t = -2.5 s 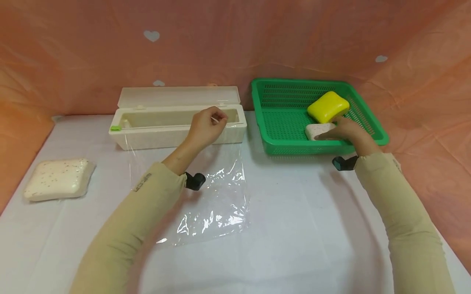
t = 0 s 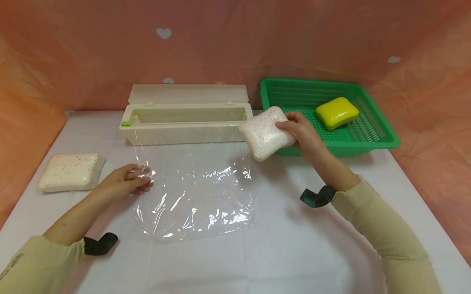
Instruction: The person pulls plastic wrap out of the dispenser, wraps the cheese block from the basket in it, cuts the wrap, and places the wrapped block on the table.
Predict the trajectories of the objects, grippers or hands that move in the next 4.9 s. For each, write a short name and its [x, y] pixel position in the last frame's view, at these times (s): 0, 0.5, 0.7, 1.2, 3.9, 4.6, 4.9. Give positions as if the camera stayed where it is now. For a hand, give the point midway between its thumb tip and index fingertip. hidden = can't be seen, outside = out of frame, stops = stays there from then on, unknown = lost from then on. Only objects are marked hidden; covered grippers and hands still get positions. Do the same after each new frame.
clear plastic wrap sheet: [195, 185] [193, 186] [192, 186] [192, 185] [195, 175] stops
white speckled cheese block: [266, 133] [234, 161] [222, 172] [203, 187] [198, 186] stops
left hand: [146, 175] [145, 185] [144, 187] [147, 188] [135, 198] [142, 199] [141, 199]
right hand: [276, 119] [239, 149] [229, 158] [210, 174] unknown

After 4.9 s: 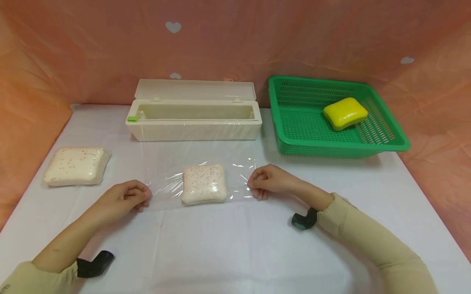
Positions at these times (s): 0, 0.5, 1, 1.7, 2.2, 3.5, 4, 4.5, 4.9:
clear plastic wrap sheet: [202, 172] [202, 172] [201, 169] [203, 167] [203, 156] [200, 146] [198, 147] stops
white speckled cheese block: [204, 184] [204, 184] [204, 184] [204, 181] [204, 163] [202, 147] [196, 147] stops
left hand: [147, 196] [146, 179] [183, 198] [186, 191] [181, 166] [171, 143] [151, 147] [145, 142] [134, 136]
right hand: [248, 187] [244, 173] [217, 197] [214, 187] [216, 157] [223, 142] [237, 144] [241, 143] [241, 132]

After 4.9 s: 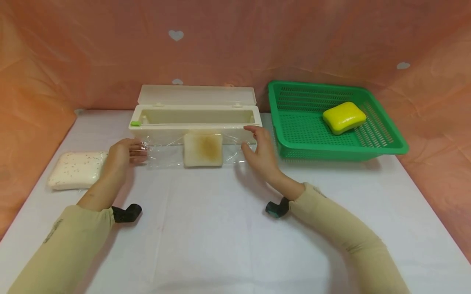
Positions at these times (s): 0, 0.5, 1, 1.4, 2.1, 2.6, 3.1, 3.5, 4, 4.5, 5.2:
clear plastic wrap sheet: [197, 149] [174, 148] stops
small green slide cutter: [135, 123] [135, 123] [135, 123] [135, 125] [137, 125] [141, 124] [146, 124] [156, 125] [162, 125] stops
left hand: [136, 140] [131, 118] [137, 119] stops
right hand: [241, 135] [197, 127] [153, 119] [135, 121] [136, 125] [141, 125] [146, 125] [155, 125] [161, 125] stops

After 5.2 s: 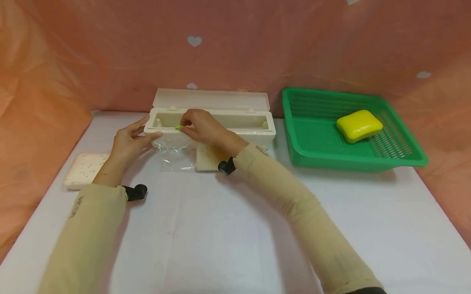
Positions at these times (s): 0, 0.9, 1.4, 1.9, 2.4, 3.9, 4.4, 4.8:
clear plastic wrap sheet: [200, 154] [200, 154] [200, 154] [200, 154] [200, 154] [200, 154] [172, 130] [170, 130]
white speckled cheese block: [212, 156] [212, 156] [212, 156] [212, 156] [212, 156] [194, 136] stops
small green slide cutter: [180, 127] [194, 128] [227, 128] [244, 128] [255, 126] stops
right hand: [177, 129] [193, 128] [225, 128] [242, 129] [255, 127] [216, 127] [208, 131] [205, 137]

